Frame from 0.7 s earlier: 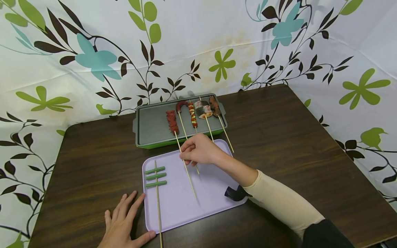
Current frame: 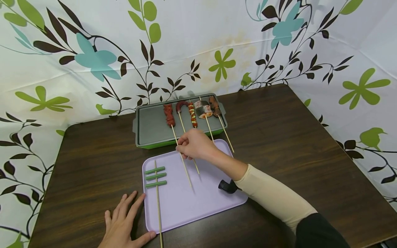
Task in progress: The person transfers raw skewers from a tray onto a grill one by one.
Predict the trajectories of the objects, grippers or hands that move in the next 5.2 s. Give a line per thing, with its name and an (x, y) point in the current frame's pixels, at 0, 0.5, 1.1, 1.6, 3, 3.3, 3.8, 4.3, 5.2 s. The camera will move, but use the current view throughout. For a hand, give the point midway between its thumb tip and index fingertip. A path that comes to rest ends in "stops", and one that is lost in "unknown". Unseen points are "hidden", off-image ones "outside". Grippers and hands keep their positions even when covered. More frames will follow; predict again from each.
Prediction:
green bean skewer: (158, 189) (158, 189) (158, 189) (158, 189) (158, 189) (159, 188) (159, 186) (158, 187) (152, 177)
right hand: (174, 150) (171, 151) (170, 151) (169, 155) (157, 224) (160, 220) (164, 217) (165, 218) (162, 207)

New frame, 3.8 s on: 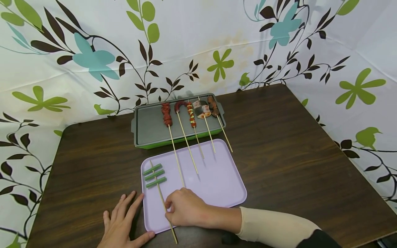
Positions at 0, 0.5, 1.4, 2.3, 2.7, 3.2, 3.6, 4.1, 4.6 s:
green bean skewer: (158, 186) (156, 187) (151, 177) (154, 144) (157, 134) (155, 132) (154, 130) (154, 127) (155, 126)
right hand: (163, 217) (164, 217) (161, 207) (157, 172) (157, 158) (152, 153) (152, 149) (153, 145) (153, 145)

